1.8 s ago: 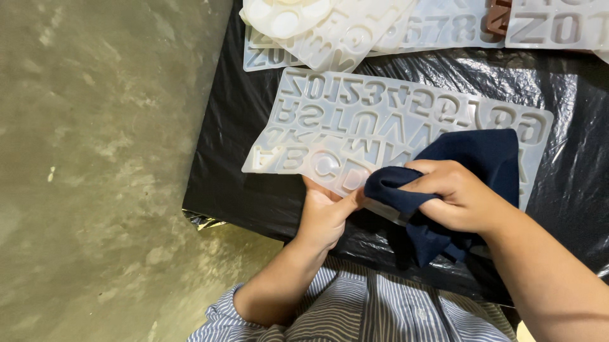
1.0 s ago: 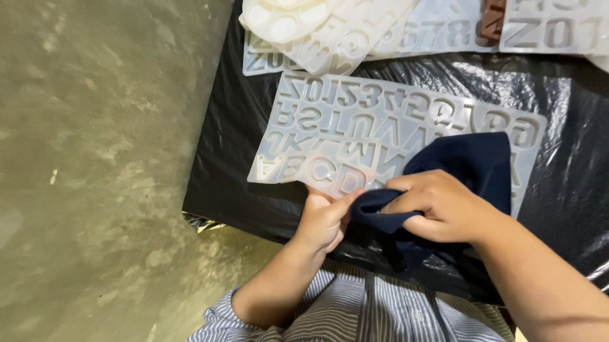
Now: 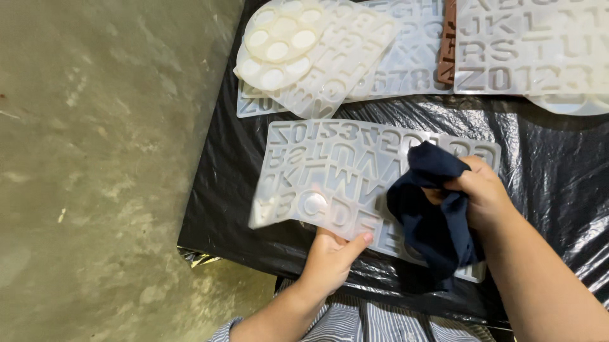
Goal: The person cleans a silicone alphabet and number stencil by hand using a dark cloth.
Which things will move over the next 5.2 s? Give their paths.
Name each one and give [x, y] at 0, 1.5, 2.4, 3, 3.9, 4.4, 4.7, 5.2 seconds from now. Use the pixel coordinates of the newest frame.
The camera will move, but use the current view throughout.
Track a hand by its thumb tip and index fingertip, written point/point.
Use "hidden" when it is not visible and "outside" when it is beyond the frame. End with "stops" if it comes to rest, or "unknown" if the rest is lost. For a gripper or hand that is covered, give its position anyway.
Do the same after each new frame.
dark navy cloth: [436, 215] [425, 221] [420, 220] [420, 218] [424, 220] [553, 179] [491, 232] [485, 235]
left hand: [371, 234]/[367, 208] [366, 236]/[363, 211] [365, 233]/[364, 211] [362, 232]/[360, 203] [349, 219]/[365, 218] [365, 232]/[373, 224] [364, 230]/[375, 224] [363, 229]/[368, 210]
right hand: [444, 188]/[448, 192] [406, 210]/[390, 224] [400, 223]/[380, 234] [390, 210]/[375, 210] [425, 204]/[401, 206] [552, 216]/[569, 182] [394, 251]/[389, 232] [389, 259]/[388, 252]

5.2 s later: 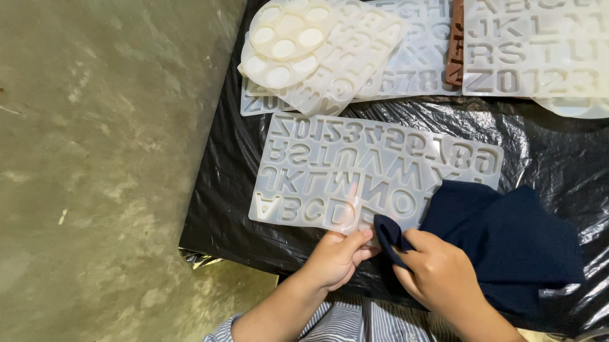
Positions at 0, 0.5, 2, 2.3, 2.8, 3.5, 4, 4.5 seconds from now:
left hand: [371, 231]/[375, 212] [369, 231]/[382, 228] [368, 232]/[382, 231] [369, 229]/[365, 199] [367, 232]/[379, 225] [382, 237]/[372, 206] [383, 240]/[385, 216] [381, 241]/[389, 229]
right hand: [397, 262]/[396, 255] [420, 254]/[400, 240] [427, 255]/[412, 250] [449, 249]/[432, 245] [433, 246]/[414, 227] [427, 249]/[411, 225] [430, 245]/[413, 228] [432, 247]/[412, 232]

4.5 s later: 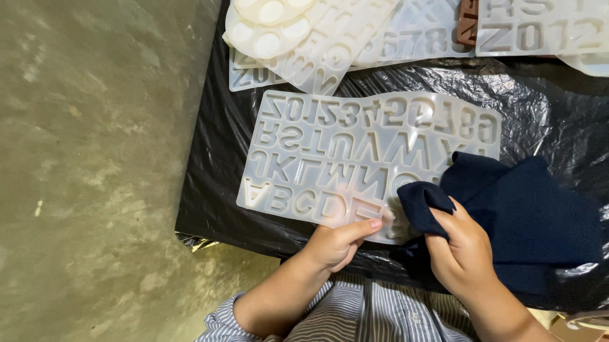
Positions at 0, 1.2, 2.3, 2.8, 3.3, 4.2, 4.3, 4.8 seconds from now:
left hand: [380, 223]/[389, 210] [374, 218]/[367, 182] [371, 215]/[359, 173] [374, 213]/[359, 170] [376, 214]/[361, 170] [373, 213]/[360, 173] [372, 212]/[359, 172] [371, 212]/[378, 193]
right hand: [434, 228]/[413, 212] [419, 235]/[400, 224] [394, 236]/[398, 232] [428, 243]/[410, 243] [459, 231]/[462, 247] [449, 227]/[457, 247] [448, 226]/[448, 243] [442, 226]/[426, 229]

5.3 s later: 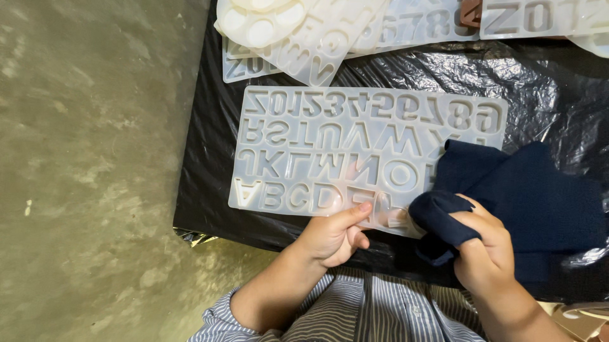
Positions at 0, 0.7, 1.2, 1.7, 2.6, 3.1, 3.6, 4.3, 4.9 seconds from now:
dark navy cloth: [509, 203] [513, 202] [507, 203] [508, 203] [512, 201] [536, 192] [572, 212] [565, 219] [593, 208]
left hand: [369, 206]/[371, 177] [369, 206]/[379, 193] [371, 207]/[364, 175] [370, 206]/[368, 172] [370, 208]/[362, 163] [367, 210]/[394, 196] [407, 233]/[374, 174] [410, 214]/[426, 208] [417, 234]/[450, 197]
right hand: [454, 228]/[433, 220] [453, 217]/[441, 232] [434, 221]/[413, 209] [443, 226]/[424, 211] [459, 219]/[442, 215] [567, 213]/[573, 253] [494, 232]/[487, 215] [477, 223]/[459, 196] [518, 210]/[499, 195]

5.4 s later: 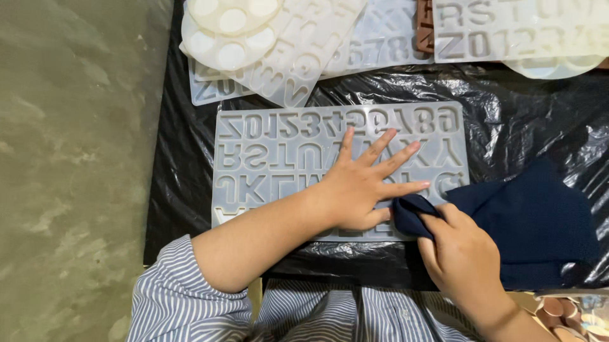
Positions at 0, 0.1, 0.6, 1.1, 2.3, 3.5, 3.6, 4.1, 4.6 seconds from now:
dark navy cloth: [514, 224] [511, 225] [513, 215] [522, 222] [520, 231] [544, 239] [550, 229] [538, 243] [545, 240]
left hand: [397, 217]/[428, 187] [394, 214]/[427, 187] [407, 200]/[427, 185] [408, 225]/[428, 184] [407, 223]/[426, 184] [408, 217]/[429, 183] [407, 216]/[429, 183] [410, 240]/[434, 196] [411, 242]/[436, 197]
right hand: [424, 240]/[418, 218] [419, 240]/[411, 220] [426, 258]/[429, 252] [434, 246]/[424, 227] [426, 255]/[416, 241] [490, 228]/[476, 205] [519, 228]/[502, 207] [436, 251]/[429, 223] [457, 251]/[423, 229]

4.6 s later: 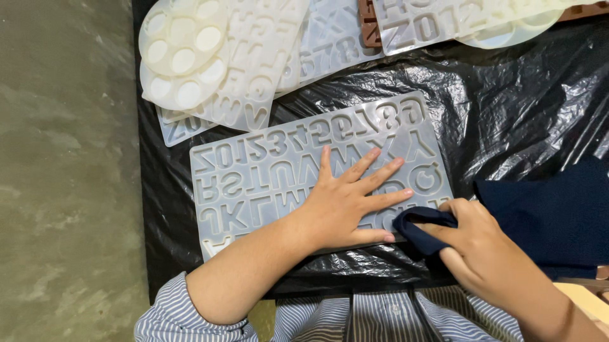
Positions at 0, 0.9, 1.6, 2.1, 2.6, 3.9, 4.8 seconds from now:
dark navy cloth: [533, 219] [543, 221] [545, 226] [547, 235] [565, 229] [546, 219] [577, 216]
right hand: [445, 244]/[408, 226] [468, 229]/[440, 216] [440, 243]/[430, 213] [449, 250]/[429, 215] [494, 228]/[479, 225] [475, 216]/[473, 230] [493, 199]/[484, 206]

